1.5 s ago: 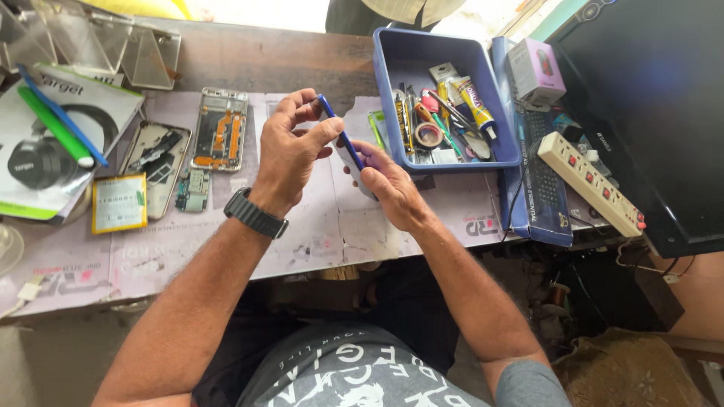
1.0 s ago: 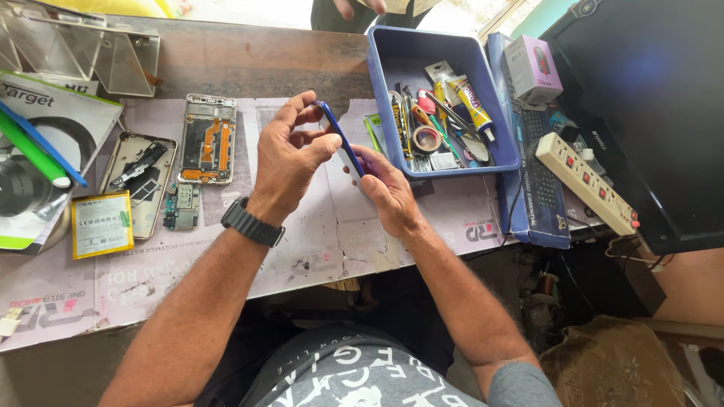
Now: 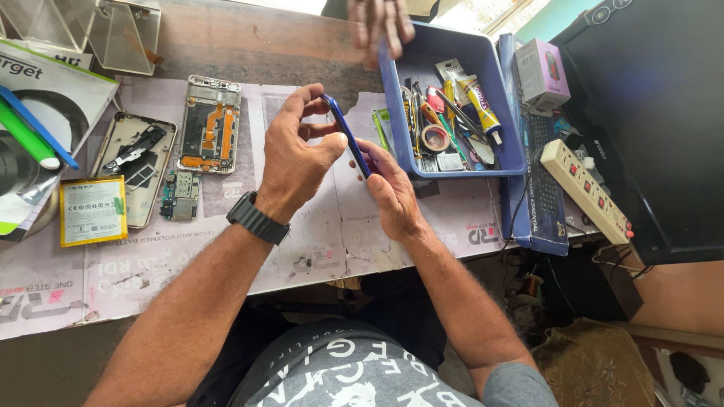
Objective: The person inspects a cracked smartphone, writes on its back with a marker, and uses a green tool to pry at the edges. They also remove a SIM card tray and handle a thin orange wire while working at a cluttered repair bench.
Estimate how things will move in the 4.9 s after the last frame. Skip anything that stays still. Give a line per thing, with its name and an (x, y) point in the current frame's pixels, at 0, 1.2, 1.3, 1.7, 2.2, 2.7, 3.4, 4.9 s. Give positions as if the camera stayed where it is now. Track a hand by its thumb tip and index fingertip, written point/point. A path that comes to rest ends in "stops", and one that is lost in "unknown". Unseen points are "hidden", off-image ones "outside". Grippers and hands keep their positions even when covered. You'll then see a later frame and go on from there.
blue smartphone: (347, 137) (346, 131) (345, 131) (339, 131) (350, 128) (351, 132) (350, 129) (383, 149)
left hand: (338, 141)/(318, 89) (336, 124)/(328, 92) (335, 123)/(326, 91) (329, 123)/(320, 93) (332, 110)/(327, 89) (337, 106)/(328, 92) (335, 109)/(327, 94) (401, 182)/(373, 100)
right hand: (373, 182)/(357, 143) (369, 163)/(354, 145) (373, 161)/(355, 143) (369, 166)/(355, 140) (377, 152)/(356, 138) (376, 152)/(356, 138) (374, 154)/(355, 140) (373, 209)/(383, 144)

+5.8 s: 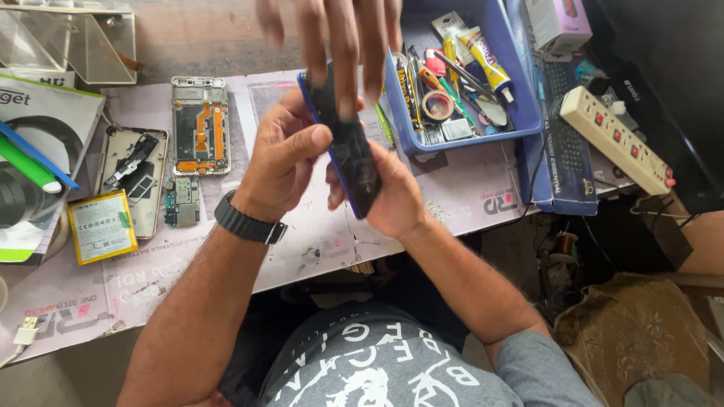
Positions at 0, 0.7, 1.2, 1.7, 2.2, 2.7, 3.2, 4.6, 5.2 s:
blue smartphone: (342, 141) (325, 141) (321, 137) (310, 148) (318, 146) (318, 152) (318, 159) (321, 163) (328, 168)
small green screwdriver: (385, 124) (385, 124) (385, 124) (385, 124) (385, 124) (385, 124) (385, 124) (357, 123) (360, 124)
left hand: (320, 134)/(338, 97) (336, 131)/(332, 93) (320, 117)/(330, 93) (291, 95)/(318, 116) (302, 111)/(316, 116) (307, 116)/(323, 115) (314, 123)/(323, 111) (264, 108)/(339, 114) (278, 110)/(348, 125)
right hand: (391, 157)/(337, 150) (349, 197)/(337, 142) (347, 186)/(338, 144) (322, 213)/(324, 172) (335, 189)/(343, 133) (337, 183)/(339, 135) (364, 175)/(358, 143) (373, 151)/(372, 134) (371, 140)/(372, 128)

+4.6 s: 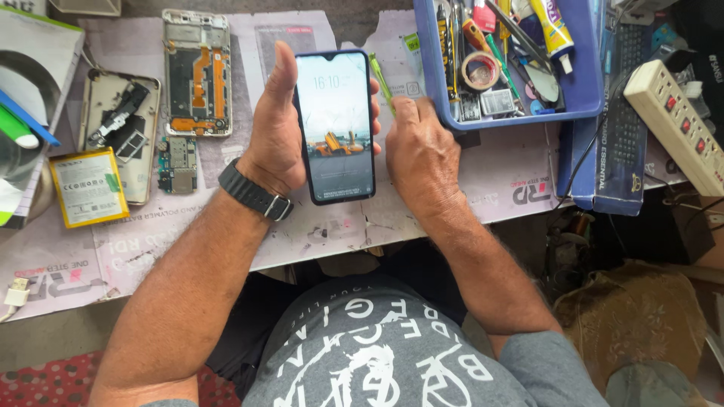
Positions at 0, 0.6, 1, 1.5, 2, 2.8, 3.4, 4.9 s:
blue smartphone: (336, 127) (346, 135) (339, 128) (343, 140) (350, 159) (364, 177) stops
left hand: (276, 59)/(365, 74) (293, 62)/(374, 88) (295, 63)/(348, 80) (318, 104)/(312, 88) (327, 160)/(298, 171) (263, 284)/(256, 278) (206, 269)/(202, 263) (279, 290)/(301, 294)
right hand: (397, 121)/(398, 100) (398, 109)/(401, 94) (330, 204)/(370, 112) (340, 208)/(367, 140) (345, 201)/(374, 158) (357, 281)/(353, 267) (334, 283)/(329, 270) (318, 317)/(299, 273)

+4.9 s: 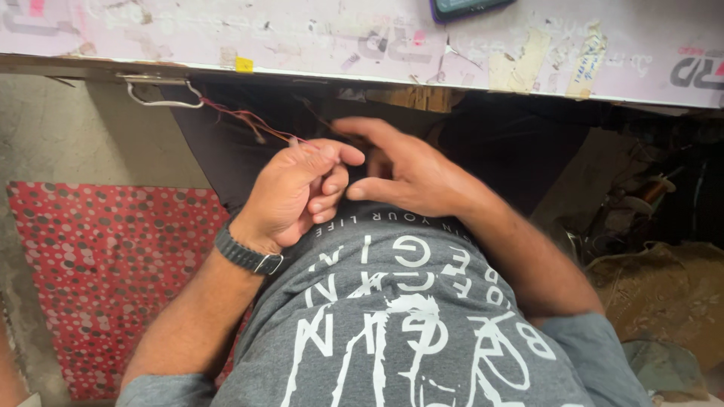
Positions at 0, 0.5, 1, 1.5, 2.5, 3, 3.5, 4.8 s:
blue smartphone: (467, 6) (467, 6) (467, 6) (467, 6) (467, 6) (467, 6) outside outside
thin orange wire with metal pin: (255, 122) (366, 154) (413, 150) (531, 58) (474, 91) (438, 109) (414, 122) (448, 62)
left hand: (323, 147)/(346, 159) (292, 119)/(324, 135) (273, 157)/(294, 156) (416, 154)/(413, 109) (526, 15)/(507, 38) outside outside outside
right hand: (361, 190)/(348, 135) (431, 183)/(417, 182) (621, 179)/(603, 154) (681, 76)/outside (538, 40)/(521, 5) outside outside outside

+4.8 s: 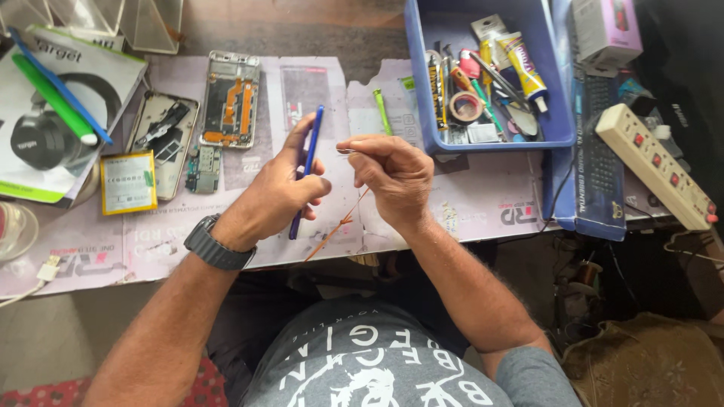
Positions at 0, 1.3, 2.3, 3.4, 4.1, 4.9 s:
blue smartphone: (307, 172) (304, 117) (322, 110) (320, 123) (312, 128) (298, 152)
thin orange wire with metal pin: (343, 222) (361, 196) (360, 188) (354, 192) (351, 193) (372, 219)
left hand: (325, 185)/(312, 116) (337, 204)/(309, 119) (340, 202)/(313, 126) (341, 206)/(311, 133) (337, 205)/(310, 135) (321, 197)/(302, 133)
right hand: (356, 156)/(355, 146) (369, 153)/(368, 138) (360, 146)/(370, 133) (343, 148)/(350, 136) (341, 145)/(349, 135) (396, 158)/(394, 147)

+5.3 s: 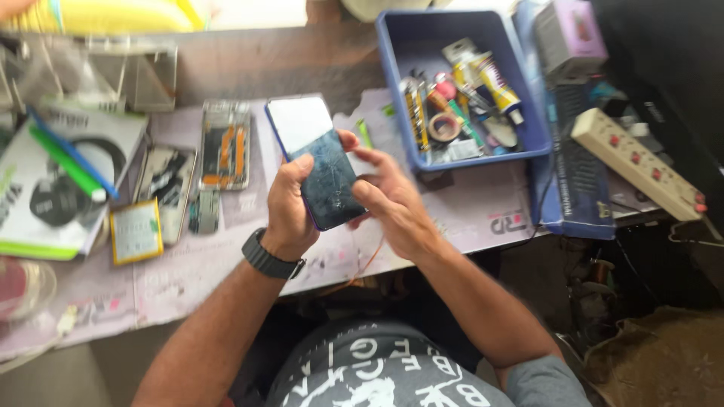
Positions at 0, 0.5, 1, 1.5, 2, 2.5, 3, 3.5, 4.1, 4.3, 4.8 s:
blue smartphone: (317, 162) (352, 155) (348, 155) stops
thin orange wire with metal pin: (362, 271) (381, 260) (371, 262) (371, 258) (374, 258) (373, 257) (373, 255) (372, 254) (376, 247) stops
left hand: (303, 163)/(338, 138) (304, 129)/(324, 107) (299, 130)/(311, 115) (306, 134)/(314, 122) (307, 135)/(313, 124) (310, 135)/(313, 125) (313, 132)/(309, 123) (304, 134)/(300, 113) (305, 130)/(297, 104) stops
right hand: (360, 185)/(352, 155) (367, 145)/(352, 142) (363, 149)/(351, 142) (361, 152)/(352, 139) (361, 152)/(352, 140) (358, 154)/(351, 139) (355, 156)/(349, 140) (355, 156)/(347, 138) (354, 147)/(344, 132) stops

